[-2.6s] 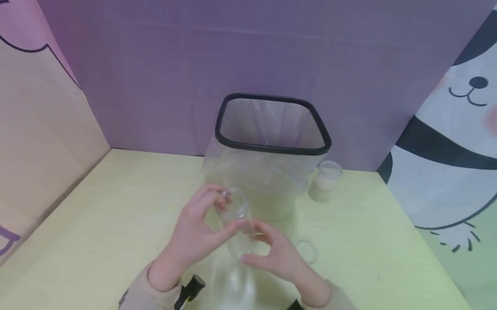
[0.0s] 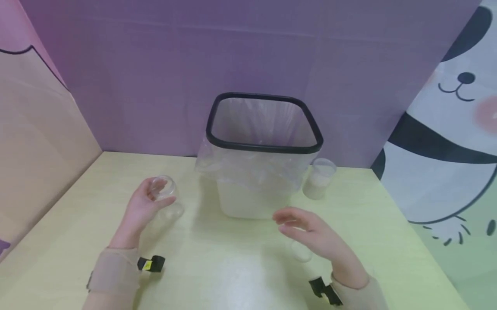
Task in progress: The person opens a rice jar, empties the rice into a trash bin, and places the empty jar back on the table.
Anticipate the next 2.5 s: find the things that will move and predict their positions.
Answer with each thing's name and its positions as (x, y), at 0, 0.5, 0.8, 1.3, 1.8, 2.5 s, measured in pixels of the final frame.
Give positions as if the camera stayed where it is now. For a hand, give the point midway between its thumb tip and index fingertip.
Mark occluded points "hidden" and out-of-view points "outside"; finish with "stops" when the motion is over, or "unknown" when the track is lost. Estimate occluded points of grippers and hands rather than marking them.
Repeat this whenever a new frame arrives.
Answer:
left hand: (171, 187) (170, 189) (171, 188) (167, 186) (153, 172) (213, 202)

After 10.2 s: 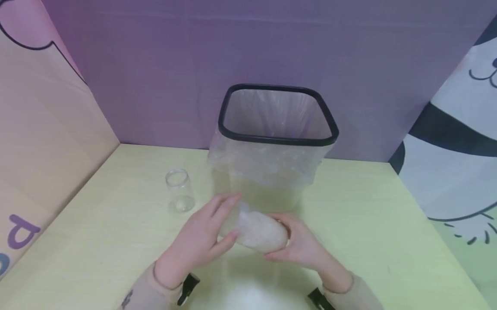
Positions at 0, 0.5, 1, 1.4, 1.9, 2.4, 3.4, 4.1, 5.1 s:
clear jar of rice: (258, 231) (252, 240) (251, 242) (251, 240) (257, 255) (251, 245) (252, 240) (252, 245) (255, 240)
translucent jar lid: (231, 220) (229, 229) (229, 231) (230, 230) (237, 236) (232, 234) (230, 229) (229, 236) (236, 224)
left hand: (241, 210) (237, 217) (236, 216) (237, 216) (245, 227) (239, 220) (244, 228) (235, 223) (243, 221)
right hand: (265, 237) (255, 251) (256, 249) (254, 247) (260, 257) (251, 250) (255, 245) (256, 249) (257, 243)

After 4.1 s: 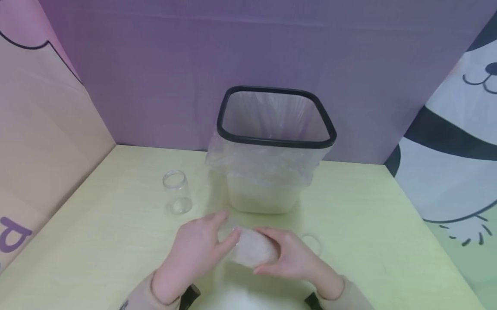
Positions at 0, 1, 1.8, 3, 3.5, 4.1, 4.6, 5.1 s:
clear jar of rice: (251, 246) (253, 241) (254, 242) (262, 247) (261, 243) (259, 246) (254, 251) (254, 251)
translucent jar lid: (228, 238) (235, 226) (231, 236) (241, 239) (237, 234) (236, 237) (226, 241) (228, 242)
left hand: (234, 224) (243, 222) (243, 233) (252, 239) (251, 227) (247, 234) (234, 218) (239, 243)
right hand: (254, 250) (256, 245) (258, 244) (265, 249) (264, 247) (263, 249) (258, 256) (259, 255)

